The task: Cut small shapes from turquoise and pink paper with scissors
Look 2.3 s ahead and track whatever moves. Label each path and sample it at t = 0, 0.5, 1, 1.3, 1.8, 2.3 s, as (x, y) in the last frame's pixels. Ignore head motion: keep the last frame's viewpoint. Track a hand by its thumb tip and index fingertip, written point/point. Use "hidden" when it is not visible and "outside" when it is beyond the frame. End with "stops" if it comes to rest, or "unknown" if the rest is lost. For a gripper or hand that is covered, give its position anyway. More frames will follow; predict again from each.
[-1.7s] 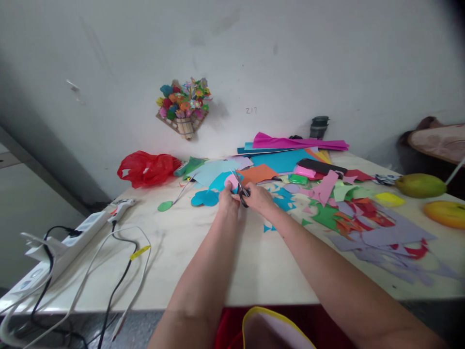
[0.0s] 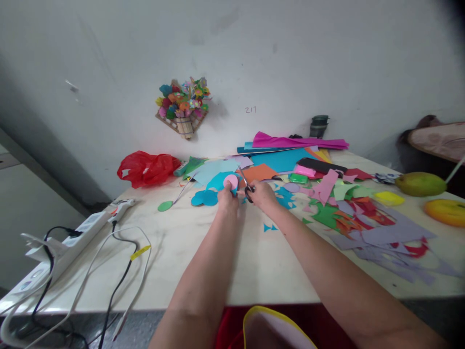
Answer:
black-handled scissors: (246, 186) (272, 199) (272, 203) stops
pink paper circle: (231, 182) (239, 184) (249, 192) (250, 194) (247, 184) (245, 183)
turquoise paper piece: (219, 181) (230, 173) (245, 173) (248, 174) (253, 169) (252, 170)
left hand: (228, 181)/(228, 179) (240, 177)/(236, 181) (252, 187)/(246, 189) (255, 189)/(248, 193) (236, 173)/(247, 179) (248, 178)/(247, 186)
right hand: (245, 190)/(248, 190) (274, 198)/(276, 190) (250, 185)/(255, 193) (252, 192)/(256, 195) (248, 184)/(253, 188) (249, 184)/(251, 189)

